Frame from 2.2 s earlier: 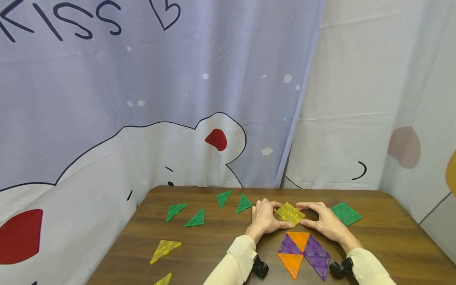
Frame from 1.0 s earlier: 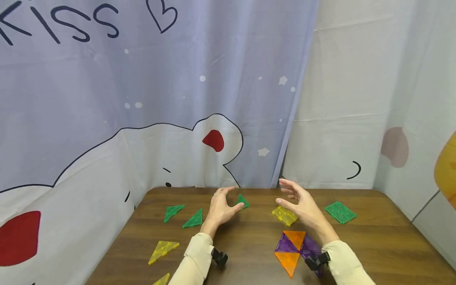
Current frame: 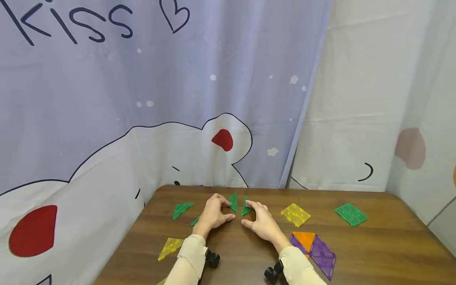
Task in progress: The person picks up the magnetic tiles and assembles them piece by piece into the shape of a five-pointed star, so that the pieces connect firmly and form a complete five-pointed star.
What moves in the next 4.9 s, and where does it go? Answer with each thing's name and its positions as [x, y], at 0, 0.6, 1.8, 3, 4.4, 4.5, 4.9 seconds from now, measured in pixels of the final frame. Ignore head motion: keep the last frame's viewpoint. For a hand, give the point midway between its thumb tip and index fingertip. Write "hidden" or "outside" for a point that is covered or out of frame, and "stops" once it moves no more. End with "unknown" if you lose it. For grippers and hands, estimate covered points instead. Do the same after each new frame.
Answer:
green triangular magnetic tile: [181, 209] [181, 209] [181, 209] [184, 209] [195, 219] stops
green triangular magnetic tile: [195, 222] [195, 222] [195, 222] [195, 222] [203, 220] stops
left hand: [231, 210] [237, 209] [229, 200] [183, 213] [196, 220] [196, 220] [193, 216]
right hand: [241, 209] [242, 211] [242, 204] [209, 220] [207, 223] [207, 223] [208, 220]

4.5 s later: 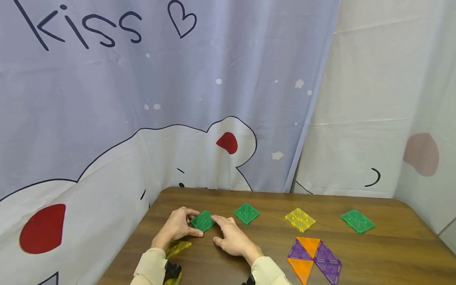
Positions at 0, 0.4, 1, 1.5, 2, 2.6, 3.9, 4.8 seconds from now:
yellow triangular magnetic tile: [178, 248] [178, 248] [178, 248] [178, 247] [178, 247] [177, 248] [184, 259] [184, 261]
yellow triangular magnetic tile: [176, 279] [176, 279] [176, 279] [176, 279] [171, 284] [192, 272] [193, 266] [192, 266]
left hand: [200, 222] [197, 218] [177, 229] [178, 242] [178, 244] [177, 246] [185, 257] [187, 261]
right hand: [211, 226] [212, 222] [208, 228] [177, 268] [176, 284] [196, 270] [186, 262] [185, 263]

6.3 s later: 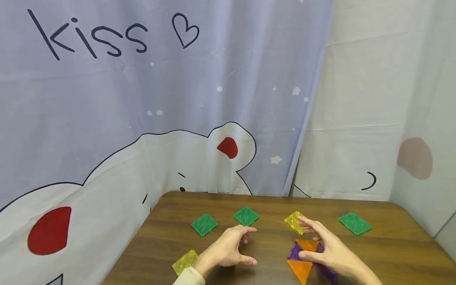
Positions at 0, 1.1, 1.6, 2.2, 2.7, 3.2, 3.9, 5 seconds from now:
purple and orange tile assembly: [309, 262] [288, 260] [287, 260] [286, 261] [286, 261] [284, 259] [284, 258] [285, 263]
left hand: [253, 244] [271, 254] [272, 255] [269, 256] [270, 258] [275, 257] [279, 255] [273, 257]
right hand: [294, 232] [298, 260] [299, 259] [302, 252] [302, 254] [302, 254] [291, 255] [289, 260]

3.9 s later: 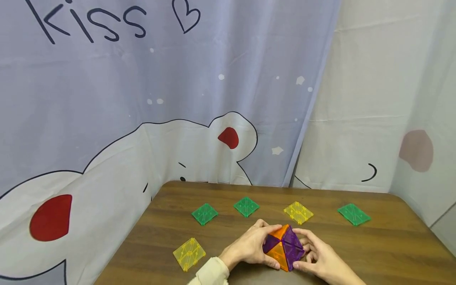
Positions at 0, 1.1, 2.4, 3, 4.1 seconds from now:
green two-tile magnetic diamond: [354, 214] [354, 214] [350, 220] [342, 229] [325, 242]
purple and orange tile assembly: [283, 246] [284, 251] [283, 256] [282, 257] [289, 264]
left hand: [278, 244] [272, 245] [268, 248] [268, 249] [306, 238]
right hand: [290, 244] [288, 249] [344, 217] [333, 225] [326, 237]

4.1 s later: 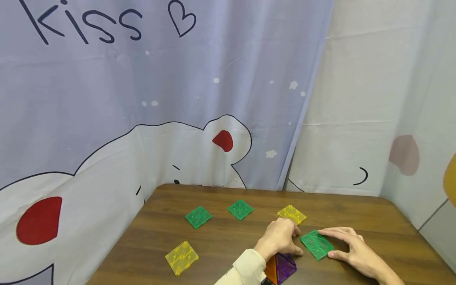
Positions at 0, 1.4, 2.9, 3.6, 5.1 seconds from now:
green two-tile magnetic diamond: [317, 245] [315, 244] [300, 251] [298, 252] [297, 266]
purple and orange tile assembly: [281, 268] [281, 268] [277, 258] [279, 259] [274, 262]
left hand: [299, 241] [301, 240] [275, 253] [276, 252] [268, 252]
right hand: [318, 240] [321, 240] [305, 243] [305, 242] [291, 226]

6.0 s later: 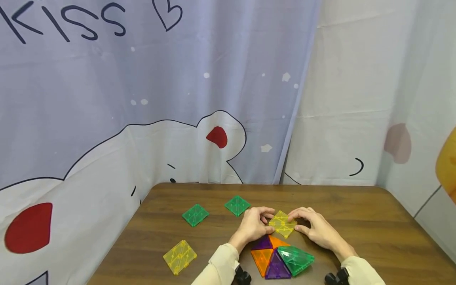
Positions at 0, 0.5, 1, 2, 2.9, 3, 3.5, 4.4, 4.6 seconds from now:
yellow two-tile magnetic diamond: [283, 224] [282, 222] [282, 222] [285, 224] [285, 225] [285, 227] [288, 232] stops
purple and orange tile assembly: [272, 256] [272, 256] [272, 256] [272, 256] [272, 256] [272, 254] [270, 247] stops
left hand: [272, 220] [272, 222] [272, 222] [273, 217] [269, 249] [268, 248] [264, 241] [244, 215] [237, 211]
right hand: [287, 221] [286, 218] [287, 219] [289, 216] [290, 217] [290, 217] [292, 219] [291, 211] [293, 209]

